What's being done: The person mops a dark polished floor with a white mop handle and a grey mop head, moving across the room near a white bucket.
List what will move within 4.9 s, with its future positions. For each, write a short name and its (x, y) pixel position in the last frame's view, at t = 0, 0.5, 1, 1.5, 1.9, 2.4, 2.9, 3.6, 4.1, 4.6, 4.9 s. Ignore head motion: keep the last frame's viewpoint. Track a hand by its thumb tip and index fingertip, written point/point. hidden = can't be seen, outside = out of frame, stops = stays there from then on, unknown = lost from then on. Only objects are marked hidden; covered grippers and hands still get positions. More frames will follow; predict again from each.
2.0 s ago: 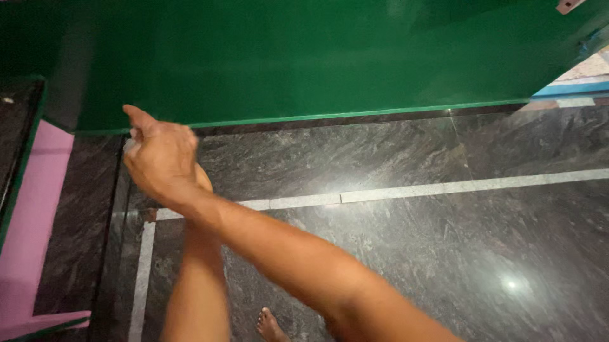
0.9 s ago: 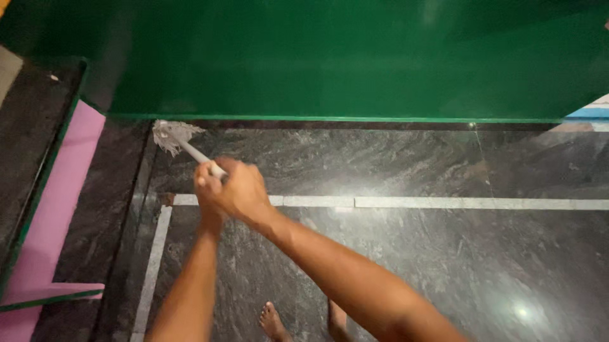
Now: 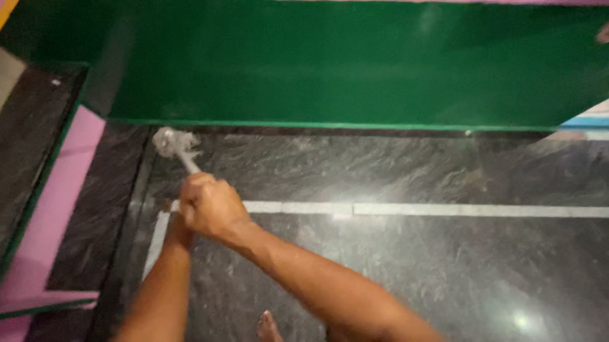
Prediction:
string mop with white handle and grey head: (191, 167) (148, 159) (203, 186) (206, 173) (159, 177) (156, 139) (150, 171) (136, 160) (130, 161) (163, 151) (146, 146)
left hand: (208, 181)/(210, 184) (124, 196)/(140, 189) (245, 203)/(238, 207) (160, 173)/(168, 167) (182, 165)/(177, 173) (170, 114)/(165, 133) (189, 172)/(175, 175) (176, 185)/(162, 171) (172, 169)/(153, 165) (198, 167)/(183, 166) (184, 154)/(172, 153)
right hand: (195, 194)/(190, 190) (112, 206)/(115, 201) (232, 213)/(230, 214) (287, 198)/(267, 191) (194, 199)/(196, 190) (247, 156)/(204, 143) (205, 216)/(199, 203) (158, 219)/(150, 218) (170, 218)/(146, 220) (200, 192)/(179, 200) (190, 163)/(171, 170)

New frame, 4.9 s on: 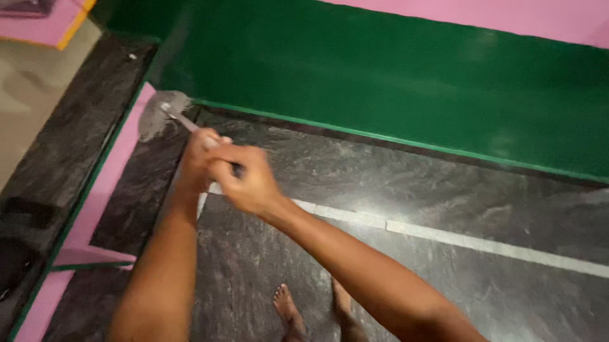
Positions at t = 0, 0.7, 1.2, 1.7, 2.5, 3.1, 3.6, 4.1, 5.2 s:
string mop with white handle and grey head: (197, 131) (198, 146) (175, 143) (195, 196) (225, 177) (254, 144) (271, 168) (206, 272) (224, 199)
left hand: (229, 147)/(220, 143) (234, 156)/(220, 156) (214, 148)/(198, 157) (213, 189)/(209, 192) (231, 173)/(225, 173) (269, 145)/(258, 141) (276, 152)/(266, 154) (220, 222)/(212, 233) (254, 182)/(240, 185)
right hand: (218, 162)/(201, 161) (244, 187)/(222, 188) (210, 184)/(194, 183) (261, 116)/(243, 118) (295, 107)/(282, 109) (280, 204)/(262, 209) (361, 165)/(333, 171) outside (287, 288)/(269, 289)

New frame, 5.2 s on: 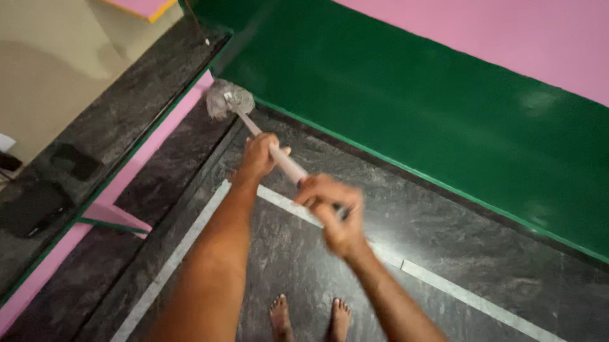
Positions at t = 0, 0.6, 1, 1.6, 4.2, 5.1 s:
string mop with white handle and grey head: (268, 144) (228, 184) (273, 134) (257, 162) (303, 97) (218, 97)
left hand: (288, 151)/(276, 149) (236, 178)/(225, 189) (283, 138)/(274, 133) (258, 167)/(251, 164) (305, 83)/(302, 72) (224, 129)/(214, 100)
right hand: (315, 208)/(298, 207) (313, 158)/(298, 163) (287, 204)/(278, 213) (336, 165)/(323, 166) (491, 106)/(463, 113) (194, 153)/(197, 152)

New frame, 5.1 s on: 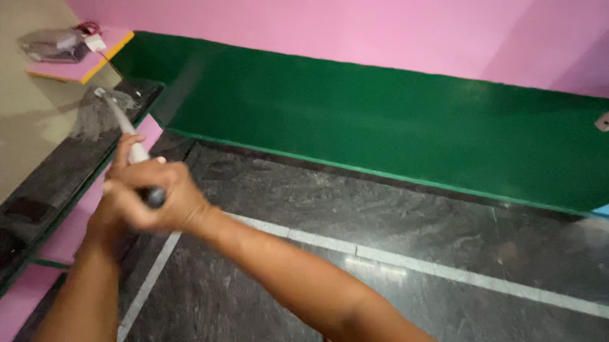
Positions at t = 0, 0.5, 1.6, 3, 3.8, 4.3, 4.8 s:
string mop with white handle and grey head: (132, 140) (145, 150) (177, 154) (144, 151) (165, 219) outside outside
left hand: (157, 169)/(138, 145) (186, 159)/(161, 145) (206, 144)/(195, 157) (211, 141)/(194, 134) (200, 184)/(179, 191) (163, 279)/(152, 293) (226, 268)/(211, 281)
right hand: (104, 198)/(109, 197) (167, 183)/(178, 197) (233, 241)/(225, 247) (148, 273)/(152, 268) (243, 293)/(230, 302) outside outside

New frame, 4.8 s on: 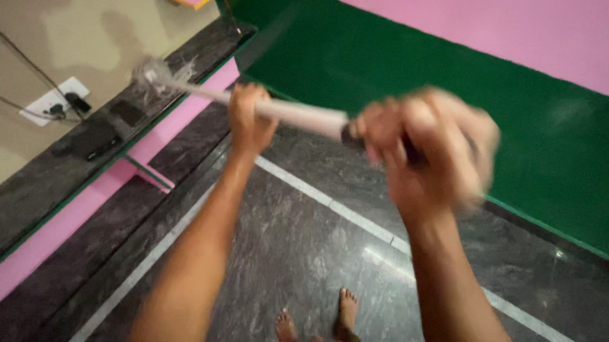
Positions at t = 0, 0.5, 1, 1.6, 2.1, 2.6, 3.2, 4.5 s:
string mop with white handle and grey head: (258, 105) (318, 104) (303, 100) (263, 144) (285, 147) (361, 197) (324, 155) (390, 207)
left hand: (277, 105)/(263, 108) (334, 98)/(320, 103) (311, 106)/(299, 109) (280, 148)/(272, 137) (291, 162)/(292, 153) (364, 211)/(362, 200) (329, 179)/(337, 173) (393, 222)/(394, 218)
right hand: (428, 112)/(396, 142) (561, 163)/(501, 192) (520, 172)/(473, 186) (249, 156)/(250, 165) (276, 154)/(272, 158) (437, 218)/(418, 215) (379, 143)/(364, 152) (352, 168)/(372, 159)

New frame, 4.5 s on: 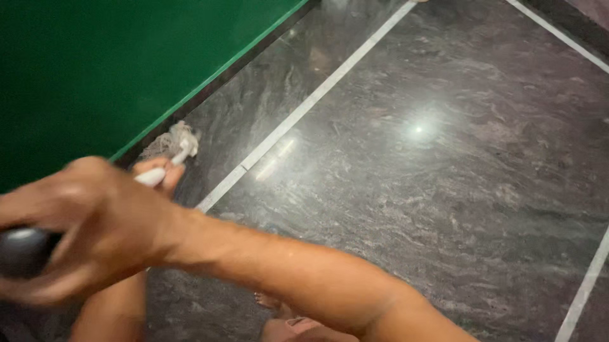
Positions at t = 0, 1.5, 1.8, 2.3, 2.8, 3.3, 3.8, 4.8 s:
string mop with white handle and grey head: (159, 174) (247, 159) (188, 211) (299, 155) (268, 184) (392, 149) (396, 127) (399, 93)
left hand: (202, 159)/(200, 156) (258, 162)/(253, 153) (197, 202)/(189, 201) (315, 133)/(310, 126) (257, 186)/(247, 186) (370, 152)/(362, 153) (372, 136)/(369, 129) (384, 103)/(380, 95)
right hand: outside (298, 59)/(287, 61) (202, 115)/(196, 125) (341, 99)/(332, 97) (356, 79)/(335, 99) outside/(564, 77) (597, 42)/(556, 72) (497, 66)/(471, 86)

